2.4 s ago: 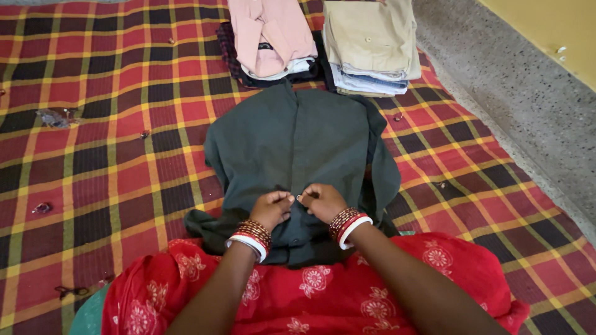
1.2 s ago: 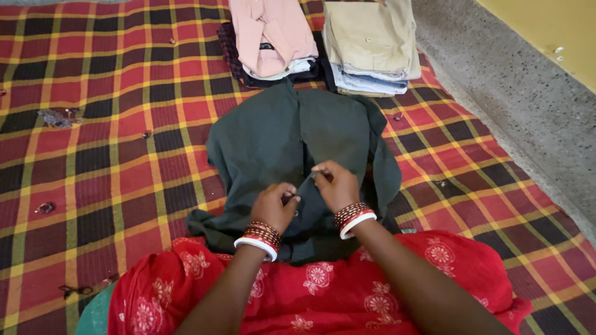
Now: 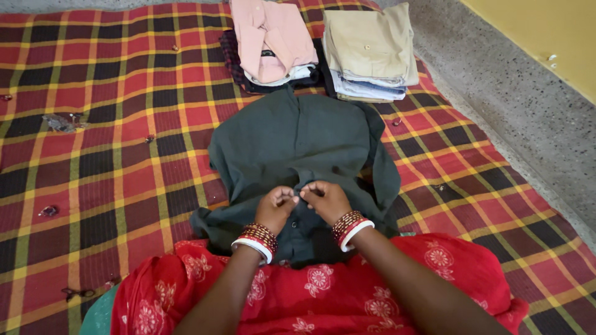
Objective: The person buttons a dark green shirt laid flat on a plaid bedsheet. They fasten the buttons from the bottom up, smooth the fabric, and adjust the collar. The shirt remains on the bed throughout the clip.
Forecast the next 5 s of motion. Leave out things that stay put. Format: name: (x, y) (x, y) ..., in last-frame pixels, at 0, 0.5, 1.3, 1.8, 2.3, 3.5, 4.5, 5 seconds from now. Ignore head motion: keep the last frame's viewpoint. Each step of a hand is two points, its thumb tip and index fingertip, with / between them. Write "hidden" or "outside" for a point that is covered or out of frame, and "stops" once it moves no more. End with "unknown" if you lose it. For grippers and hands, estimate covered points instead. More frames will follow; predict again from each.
right hand: (302, 192)/(302, 193) (303, 193)/(302, 193) (301, 196)/(303, 201) (304, 195)/(302, 198) (305, 196)/(301, 186) (326, 168)/(325, 159) (299, 197)/(302, 199) (302, 195)/(305, 201)

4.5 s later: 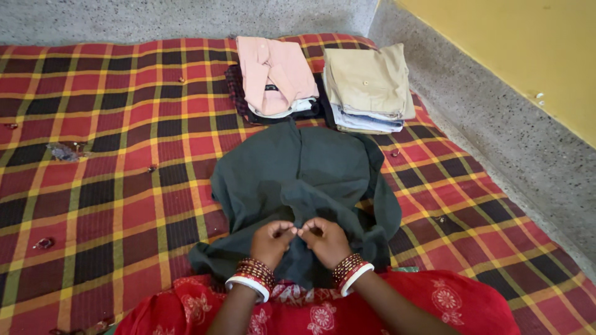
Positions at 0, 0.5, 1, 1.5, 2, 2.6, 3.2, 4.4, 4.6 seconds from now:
dark green shirt: (300, 203) (302, 204) (301, 193) (305, 201) (304, 205) (301, 211) (302, 215) (303, 244) (302, 243)
left hand: (294, 230)/(294, 227) (295, 231)/(292, 229) (295, 230)/(294, 223) (295, 229)/(292, 222) (294, 226)/(292, 224) (289, 238)/(286, 234) (255, 222)/(244, 195) (285, 214)/(277, 207) (283, 205)/(263, 196)
right hand: (300, 232)/(303, 234) (302, 229)/(306, 235) (296, 231)/(301, 235) (301, 228)/(298, 216) (300, 225)/(301, 222) (314, 225)/(314, 219) (331, 234)/(319, 206) (293, 207)/(288, 194) (289, 232)/(281, 227)

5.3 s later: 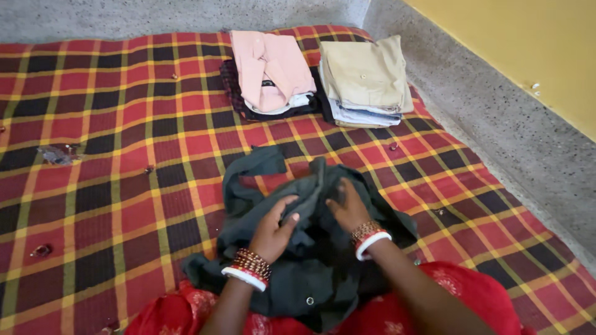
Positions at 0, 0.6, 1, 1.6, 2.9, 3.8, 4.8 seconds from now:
left hand: (297, 214)/(295, 197) (242, 208)/(229, 205) (282, 216)/(268, 207) (308, 240)/(291, 209) (290, 214)/(288, 210) (265, 205)/(258, 198) (300, 214)/(297, 208)
right hand: (329, 203)/(340, 181) (348, 176)/(353, 173) (313, 199)/(315, 200) (303, 209)/(297, 206) (298, 220)/(303, 206) (322, 194)/(318, 190) (306, 210)/(307, 205)

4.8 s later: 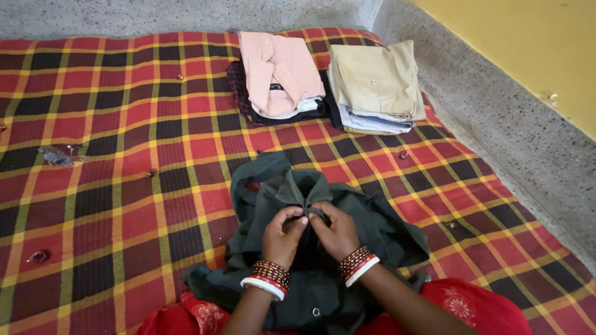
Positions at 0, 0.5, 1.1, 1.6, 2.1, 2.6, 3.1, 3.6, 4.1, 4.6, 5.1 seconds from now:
dark green shirt: (309, 247) (310, 247) (308, 249) (309, 249) (309, 251) (311, 249) (309, 253) (309, 249) (309, 243) (327, 261) (332, 281)
left hand: (305, 219)/(302, 212) (302, 216)/(297, 214) (298, 213)/(298, 205) (302, 218)/(299, 204) (298, 215)/(296, 209) (306, 238)/(300, 226) (293, 211)/(290, 209) (294, 217)/(293, 204) (280, 224)/(275, 210) (262, 215)/(252, 200) (257, 205)/(265, 182)
right hand: (312, 215)/(312, 210) (308, 221)/(305, 216) (312, 215)/(307, 212) (311, 214)/(307, 210) (319, 211)/(312, 208) (331, 199)/(326, 194) (303, 240)/(302, 228) (324, 209)/(341, 198) (330, 216)/(326, 209) (404, 215)/(392, 198) (423, 221)/(404, 206)

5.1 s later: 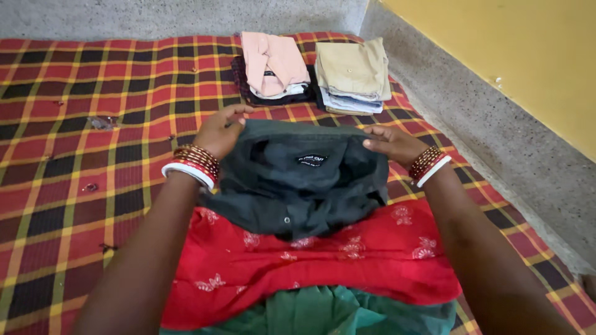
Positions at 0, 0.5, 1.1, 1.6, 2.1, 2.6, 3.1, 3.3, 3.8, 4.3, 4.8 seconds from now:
dark green shirt: (300, 184) (305, 177) (305, 172) (302, 169) (299, 170) (300, 171) (301, 170) (299, 173) stops
left hand: (246, 120)/(252, 107) (272, 129)/(269, 114) (276, 108)/(272, 106) (283, 101)/(276, 98) (301, 117)/(297, 106) (287, 106)/(280, 102) (278, 110)/(271, 104) (265, 118)/(256, 108) (310, 135)/(310, 123) (269, 127)/(273, 122) (295, 140)/(285, 130)
right hand: (368, 143)/(358, 137) (370, 120)/(367, 117) (364, 112)/(362, 115) (364, 105)/(353, 103) (314, 130)/(312, 115) (345, 130)/(342, 125) (367, 120)/(363, 116) (369, 120)/(367, 117) (306, 144)/(315, 114) (339, 123)/(343, 117) (340, 124)/(342, 114)

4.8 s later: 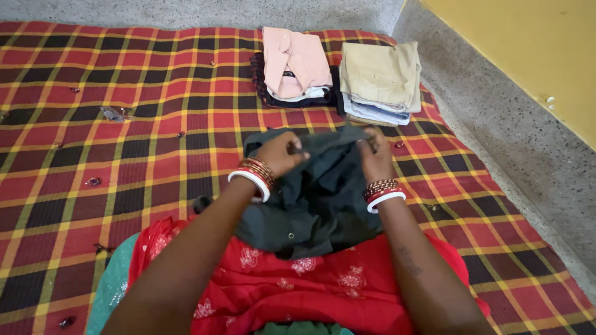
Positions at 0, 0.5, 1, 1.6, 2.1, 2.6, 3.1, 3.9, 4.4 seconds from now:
left hand: (307, 158)/(298, 146) (317, 158)/(313, 143) (302, 139)/(290, 130) (281, 116)/(266, 118) (297, 129)/(286, 126) (319, 147)/(305, 147) (272, 108)/(261, 109) (305, 135)/(297, 126) (308, 149)/(306, 139)
right hand: (359, 142)/(362, 132) (351, 142)/(343, 132) (364, 145)/(363, 138) (377, 141)/(376, 136) (366, 139)/(374, 130) (326, 169)/(321, 149) (354, 178)/(350, 156) (350, 153)/(345, 141) (333, 162)/(332, 154)

